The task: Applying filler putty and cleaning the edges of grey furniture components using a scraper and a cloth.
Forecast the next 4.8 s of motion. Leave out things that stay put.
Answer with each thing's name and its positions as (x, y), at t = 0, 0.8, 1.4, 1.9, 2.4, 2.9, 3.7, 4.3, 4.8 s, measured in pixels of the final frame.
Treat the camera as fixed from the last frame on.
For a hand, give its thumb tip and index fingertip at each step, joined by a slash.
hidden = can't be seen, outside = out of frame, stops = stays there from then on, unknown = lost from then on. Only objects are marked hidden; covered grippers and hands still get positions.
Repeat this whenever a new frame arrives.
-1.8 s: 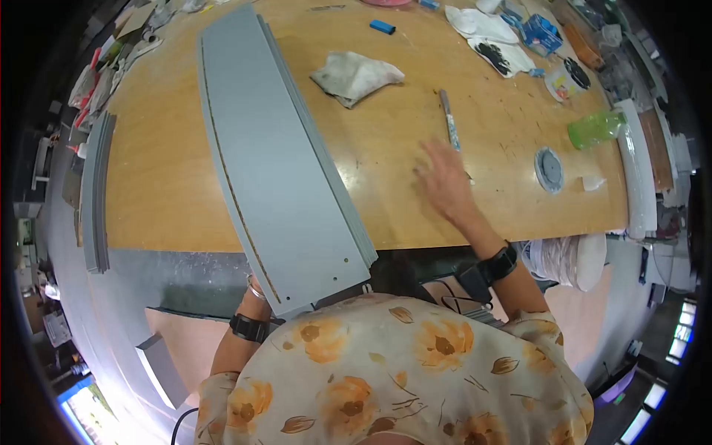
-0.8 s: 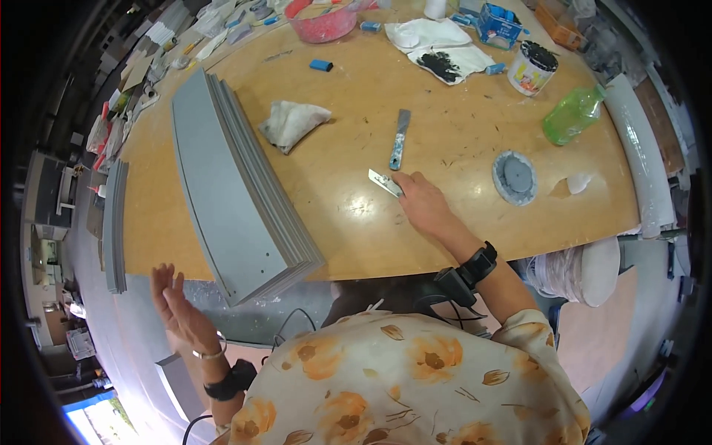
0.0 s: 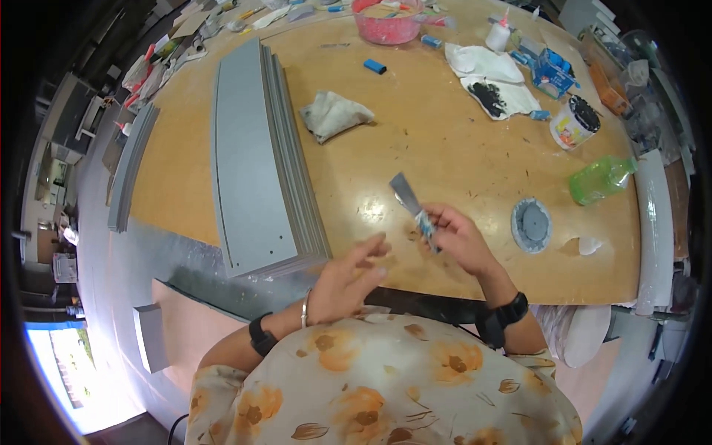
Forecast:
putty knife with blue handle: (417, 211) (358, 256) (367, 264) (355, 277) (379, 282) (403, 279) (440, 273) (413, 278) (417, 254)
putty-stained metal blade: (407, 203) (414, 205) (439, 198) (457, 185) (406, 254) (449, 269) (481, 288) (468, 274) (449, 220)
clean metal blade: hidden hidden (422, 199) (456, 179) (472, 164) stops
left hand: (380, 278)/(387, 256) (367, 244)/(374, 254) (372, 269)/(379, 270) (359, 274)/(359, 286) (406, 264)/(408, 262) (445, 281)/(440, 275) (472, 285)/(466, 288) (455, 257)/(448, 266) (437, 218)/(435, 229)
right hand: (432, 231)/(419, 205) (424, 228)/(427, 219) (453, 207)/(455, 205) (462, 198)/(464, 196) (421, 258)/(404, 235) (455, 275)/(440, 264) (481, 296)/(478, 290) (475, 284)/(467, 274) (449, 260)/(441, 241)

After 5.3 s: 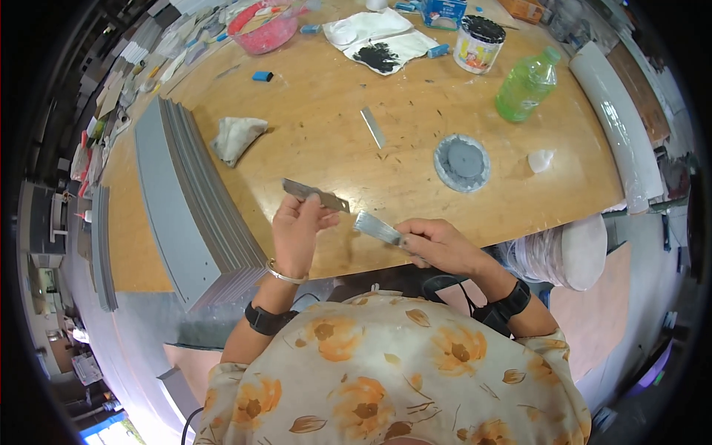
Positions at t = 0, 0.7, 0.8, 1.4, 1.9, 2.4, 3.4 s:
putty knife with blue handle: (392, 236) (381, 234) (382, 235) (377, 208) (388, 210) (410, 220) (487, 202)
putty-stained metal blade: (316, 196) (340, 215) (340, 215) (354, 221) (370, 225) (403, 275) hidden
left hand: (314, 197)/(322, 195) (344, 222)/(348, 212) (345, 223)/(349, 215) (354, 226)/(358, 209) (370, 230)/(374, 215) (387, 226)/(386, 204) (410, 217)/(419, 212)
right hand: (403, 239)/(389, 238) (382, 235)/(372, 234) (382, 236)/(371, 234) (372, 222)/(368, 214) (380, 223)/(381, 220) (396, 217)/(397, 229) (492, 207)/(489, 189)

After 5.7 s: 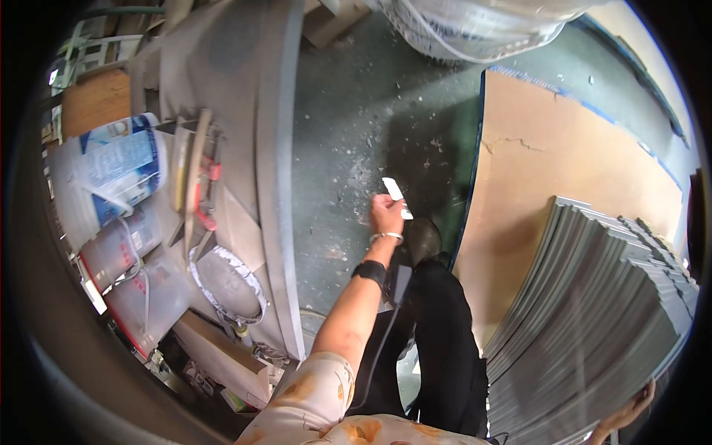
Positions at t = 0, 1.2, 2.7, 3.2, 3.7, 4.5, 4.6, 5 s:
putty knife with blue handle: hidden hidden (109, 441) (111, 443) (112, 439) outside outside outside
putty-stained metal blade: (397, 198) outside outside stops
left hand: (399, 198)/(391, 196) outside outside outside outside outside outside outside

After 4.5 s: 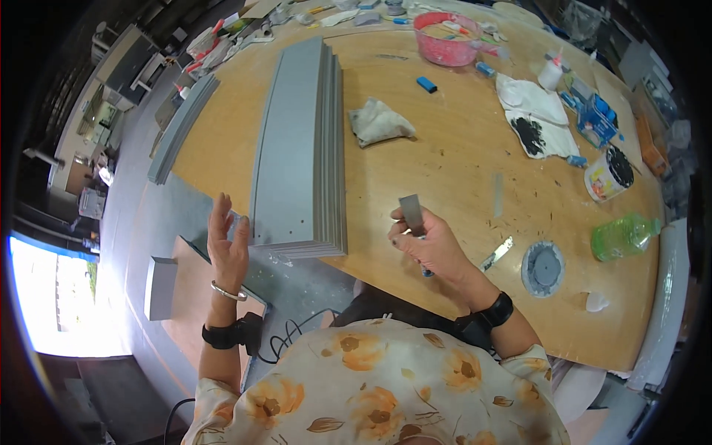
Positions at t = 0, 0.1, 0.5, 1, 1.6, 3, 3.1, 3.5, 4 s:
stack of long grey panels: (300, 150) (300, 150) (308, 153) (309, 146) (301, 152) (319, 148) (318, 149) (320, 148) (311, 140)
putty knife with blue handle: (417, 230) (387, 224) (356, 228) (357, 220) (349, 237) (300, 278) (295, 276) (269, 270) (255, 262)
left hand: (249, 221)/(231, 195) (249, 218)/(236, 198) (261, 242)/(259, 190) (261, 207)/(261, 179) (268, 234)/(256, 194) (281, 186)/(297, 163) (279, 186)/(296, 164) (276, 189)/(297, 170) (267, 193)/(293, 184)
right hand: (395, 239)/(393, 217) (364, 238)/(364, 213) (330, 247)/(338, 217) (336, 223)/(343, 202) (332, 251)/(337, 219) (305, 263)/(300, 256) (301, 264)/(296, 255) (267, 286)/(275, 262) (247, 275)/(260, 255)

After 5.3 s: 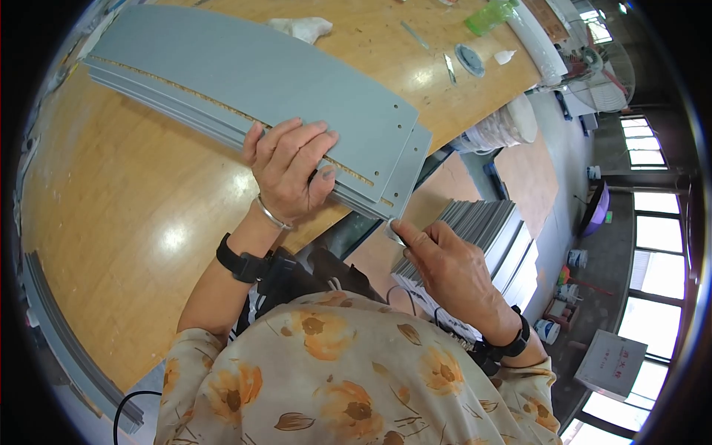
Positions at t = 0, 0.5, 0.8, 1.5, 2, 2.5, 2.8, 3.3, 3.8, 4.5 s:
stack of long grey panels: (261, 95) (261, 97) (262, 95) (260, 96) (266, 98) (265, 98) (266, 99) (266, 96) (272, 99) (290, 102)
putty knife with blue handle: (399, 237) (399, 236) (402, 244) (420, 238) (416, 230) (426, 226) (406, 227) (413, 240) (403, 226) (413, 177)
left hand: (329, 167)/(330, 136) (332, 169)/(330, 137) (334, 170)/(332, 139) (330, 167)/(330, 138) (329, 170)/(328, 136) (331, 169)/(330, 136) (329, 169)/(330, 136) (333, 169)/(331, 140) (327, 171)/(328, 138) (314, 167)/(318, 133)
right hand: (413, 257)/(400, 226) (430, 256)/(405, 225) (429, 263)/(407, 233) (427, 247)/(415, 228) (419, 225)/(413, 226) (430, 226)/(421, 218) (429, 243)/(409, 217) (434, 259)/(415, 231) (422, 242)/(409, 209) (389, 221)/(418, 156)

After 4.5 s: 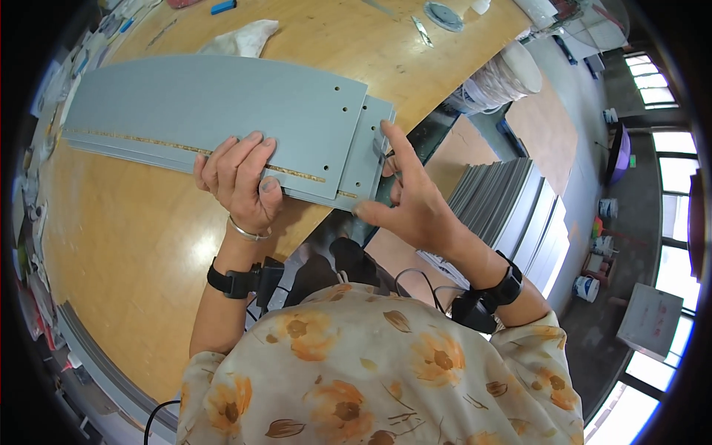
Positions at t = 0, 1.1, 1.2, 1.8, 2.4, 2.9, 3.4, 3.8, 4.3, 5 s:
putty knife with blue handle: (386, 159) (399, 216) (415, 187) (419, 176) (374, 227) (375, 229) (423, 195) (381, 155) (459, 154) (224, 68)
left hand: (267, 178)/(268, 140) (263, 177)/(264, 139) (261, 176)/(262, 139) (264, 176)/(265, 139) (273, 177)/(272, 139) (276, 176)/(276, 140) (279, 176)/(279, 142) (271, 179)/(270, 141) (271, 176)/(270, 140) (248, 198)/(249, 181)
right hand: (368, 213)/(389, 133) (394, 225)/(375, 199) (385, 207)/(383, 165) (405, 209)/(403, 147) (401, 251)/(373, 218) (413, 252)/(378, 215) (402, 227)/(400, 173) (358, 206)/(382, 130) (448, 159)/(450, 121) (262, 76)/(241, 69)

